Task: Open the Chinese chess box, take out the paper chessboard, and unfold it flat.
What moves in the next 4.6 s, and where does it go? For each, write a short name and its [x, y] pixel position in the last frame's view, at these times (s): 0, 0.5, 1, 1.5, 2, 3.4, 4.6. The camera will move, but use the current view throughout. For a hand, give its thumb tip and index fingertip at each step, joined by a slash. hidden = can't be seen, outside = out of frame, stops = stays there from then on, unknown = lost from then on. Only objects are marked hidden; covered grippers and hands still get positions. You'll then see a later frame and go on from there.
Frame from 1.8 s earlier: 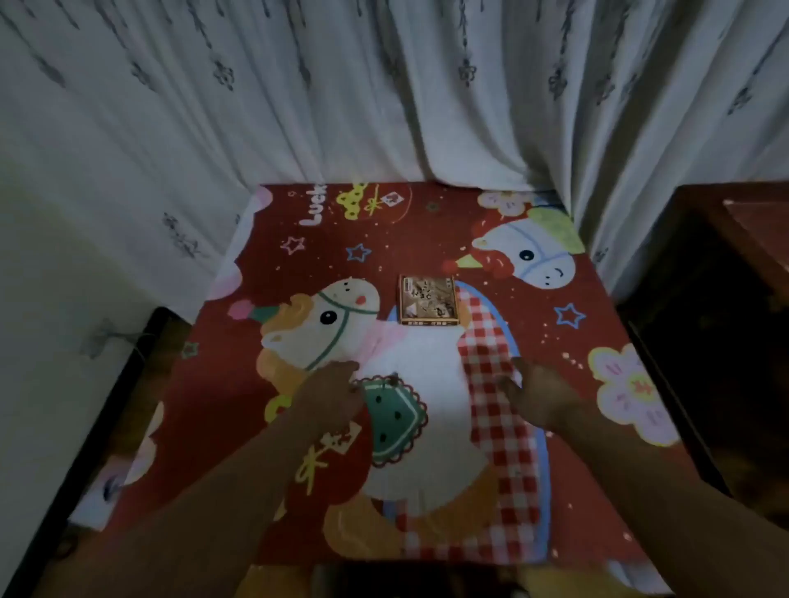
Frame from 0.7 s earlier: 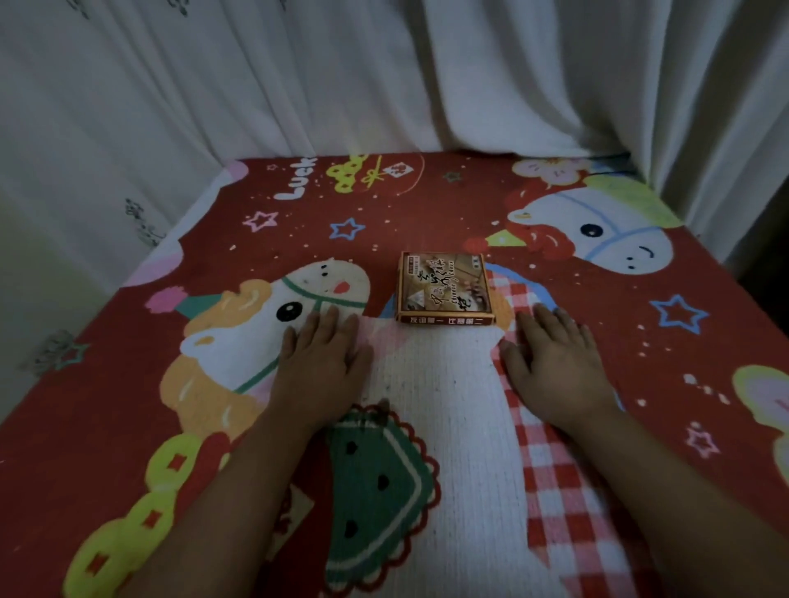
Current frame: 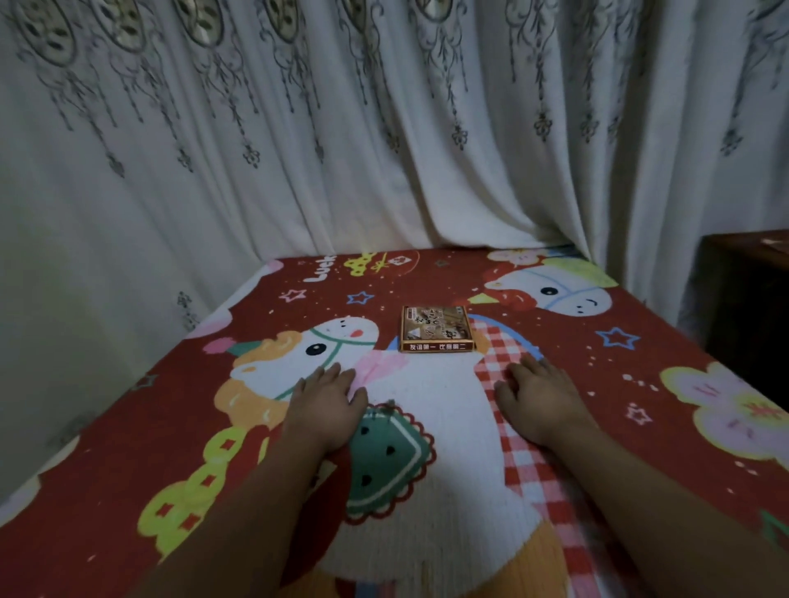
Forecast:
brown printed chess box lid: [436, 328] [436, 328] [434, 330] [434, 372] [438, 429] [436, 430] [256, 424]
white chess box tray: hidden hidden hidden hidden hidden [447, 504] [441, 470]
left hand: [363, 385]/[352, 365] [382, 369]/[368, 345] [414, 350]/[408, 321] [411, 405]/[403, 362] [411, 476]/[404, 413] [424, 504]/[410, 397] [265, 464]/[220, 405]
right hand: [500, 382]/[509, 373] [480, 366]/[494, 361] [449, 353]/[452, 327] [457, 409]/[460, 366] [474, 476]/[467, 420] [527, 484]/[505, 436] [517, 482]/[496, 448]

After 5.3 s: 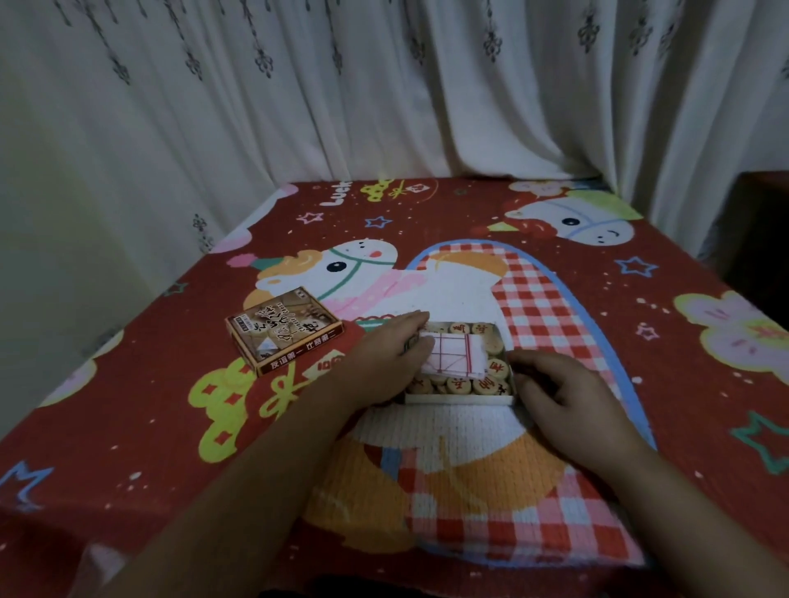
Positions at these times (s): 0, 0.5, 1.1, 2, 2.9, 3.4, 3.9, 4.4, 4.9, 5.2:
white chess box tray: [459, 367] [460, 392] stops
paper chessboard with red grid: [450, 354] [448, 376] [444, 373] [457, 264] [446, 269] [448, 273] [476, 260] [480, 239] [467, 249] [448, 252]
left hand: [429, 337]/[431, 313] [447, 394]/[446, 336] [443, 395]/[447, 348] [427, 260]/[435, 262] [413, 258]/[415, 264] [412, 252]/[415, 269] [453, 275]/[456, 276] [428, 270]/[427, 264] [435, 280]/[437, 277] [372, 264]/[387, 249]
right hand: [521, 374]/[500, 353] [529, 372]/[509, 369] [526, 372]/[506, 369] [479, 258]/[486, 277] [467, 269]/[476, 264] [473, 279]/[473, 288] [492, 261]/[479, 282] [495, 257]/[479, 286] [485, 274]/[469, 277] [501, 266]/[489, 275]

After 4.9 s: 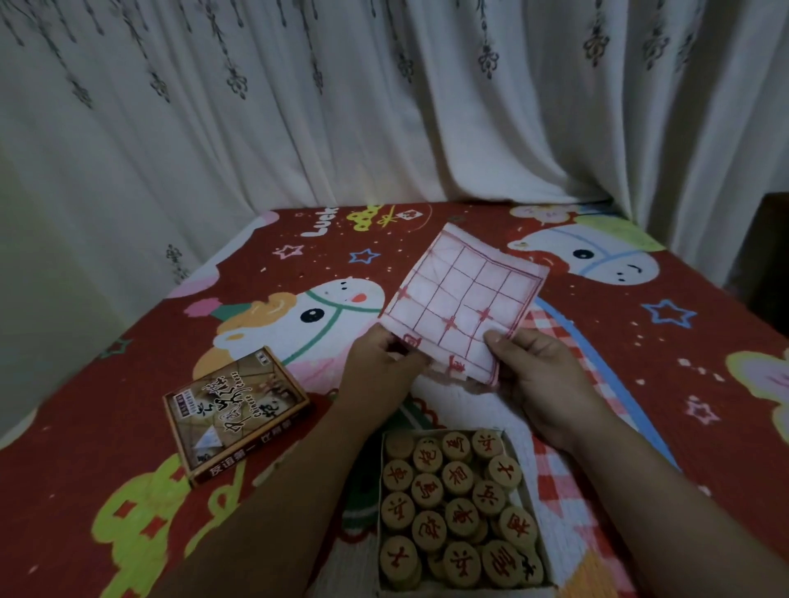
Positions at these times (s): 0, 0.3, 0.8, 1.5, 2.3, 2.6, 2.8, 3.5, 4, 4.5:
paper chessboard with red grid: [466, 302] [443, 305] [451, 323] [449, 328] [473, 332] [496, 312] [507, 314] [487, 316] [453, 340] [455, 350]
left hand: [427, 345]/[430, 341] [348, 326]/[365, 308] [327, 290]/[356, 313] [366, 322]/[365, 323] [366, 295]/[380, 337] [378, 299]/[396, 344] [394, 306]/[405, 320] [382, 316]/[388, 334] [359, 330]/[362, 340] [370, 352]/[346, 330]
right hand: [490, 336]/[470, 338] [510, 325]/[495, 334] [530, 325]/[523, 351] [532, 323]/[531, 334] [589, 294]/[565, 302] [616, 278]/[595, 311] [637, 277]/[606, 292] [592, 284]/[584, 282] [536, 356]/[553, 326] [565, 338]/[564, 324]

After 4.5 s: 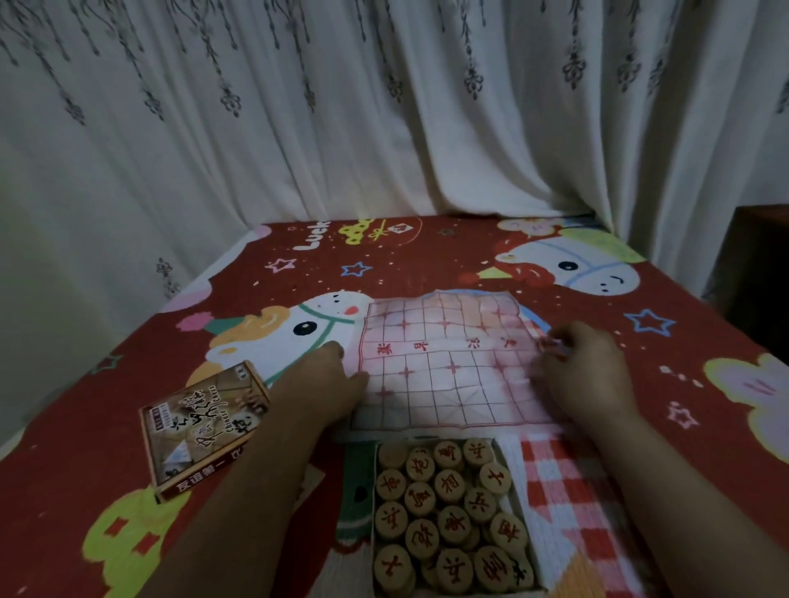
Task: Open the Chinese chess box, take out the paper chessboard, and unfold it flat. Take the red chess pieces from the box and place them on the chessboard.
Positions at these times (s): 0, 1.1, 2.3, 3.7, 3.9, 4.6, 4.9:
round wooden red elephant piece: [448, 454] [448, 454] [448, 454] [454, 451] [496, 393] [530, 392] [512, 413]
left hand: [363, 363]/[339, 342] [385, 316]/[369, 296] [387, 367]/[378, 330] [392, 403]/[393, 394] [387, 398]/[393, 384] [380, 389]/[383, 351] [384, 397]/[386, 368]
right hand: [551, 347]/[550, 334] [498, 327]/[515, 305] [506, 378]/[513, 350] [450, 463]/[446, 446] [491, 406]/[491, 391] [519, 404]/[520, 390] [506, 423]/[509, 407]

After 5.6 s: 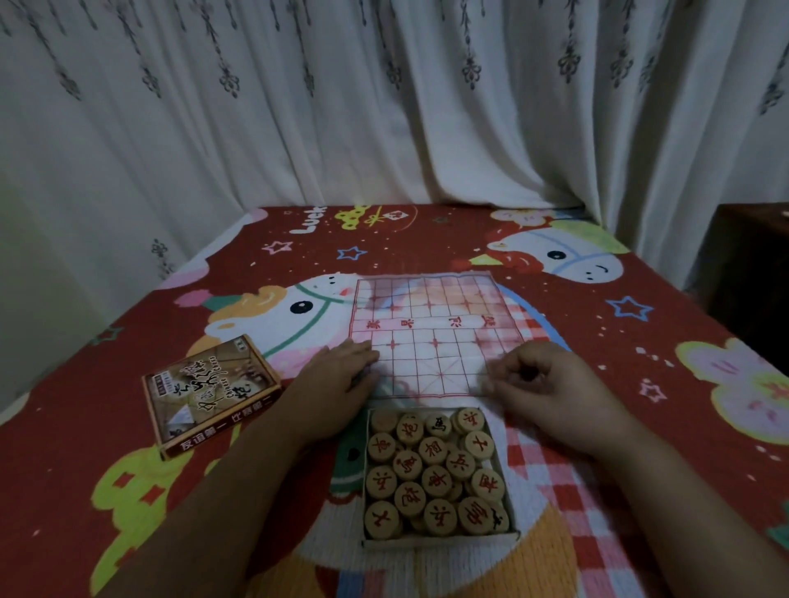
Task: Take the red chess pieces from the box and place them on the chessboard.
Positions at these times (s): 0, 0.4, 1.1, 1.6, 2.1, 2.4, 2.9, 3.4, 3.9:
round wooden red soldier piece: [470, 419] [464, 421] [464, 397] [535, 343] [519, 335] stops
round wooden red soldier piece: [383, 419] [383, 419] [383, 419] [383, 419] [383, 419] [383, 419] [383, 419] [381, 418] [389, 386]
left hand: [377, 370]/[381, 347] [377, 369]/[381, 347] [375, 365]/[382, 342] [379, 369]/[383, 351] [381, 369]/[385, 348] [382, 368]/[386, 350] [379, 370]/[383, 351] [380, 373]/[383, 348] [385, 372]/[389, 373]
right hand: [480, 391]/[495, 389] [452, 433]/[476, 418] [462, 401]/[475, 391] [521, 346]/[532, 342] [510, 332]/[519, 331] [509, 333]/[522, 327] [451, 378]/[449, 370] [367, 422]/[375, 414] [380, 386]/[380, 382]

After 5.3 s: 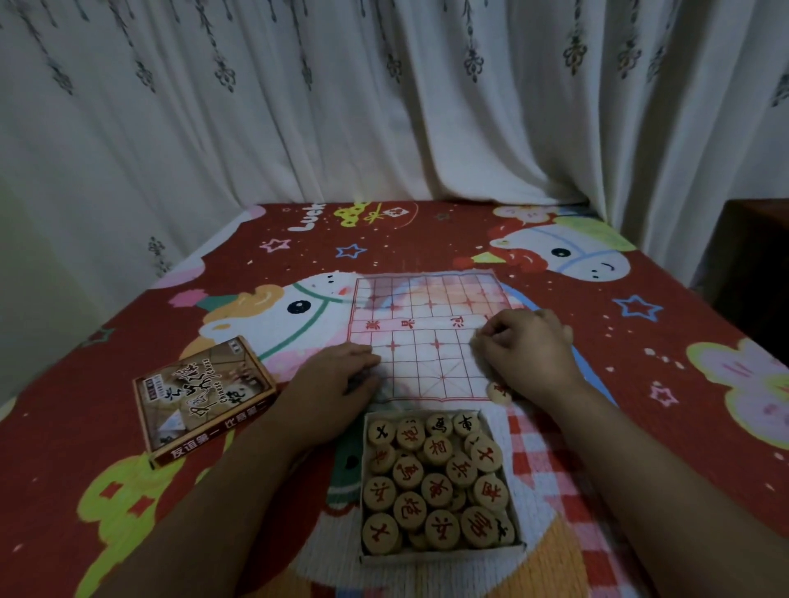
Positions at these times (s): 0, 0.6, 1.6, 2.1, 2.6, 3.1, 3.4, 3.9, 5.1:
round wooden red advisor piece: [485, 454] [484, 452] [485, 420] [477, 377] [471, 389] stops
round wooden red cannon piece: [411, 434] [411, 434] [411, 434] [411, 434] [411, 434] [411, 434] [406, 435] [407, 439] [509, 351]
right hand: [483, 331]/[485, 338] [477, 442]/[468, 425] [491, 445]/[479, 421] [473, 394]/[474, 371] [470, 400]/[466, 375] [436, 412]/[429, 387] [402, 444]/[382, 420] [399, 438]/[382, 418] [508, 344]/[511, 348]

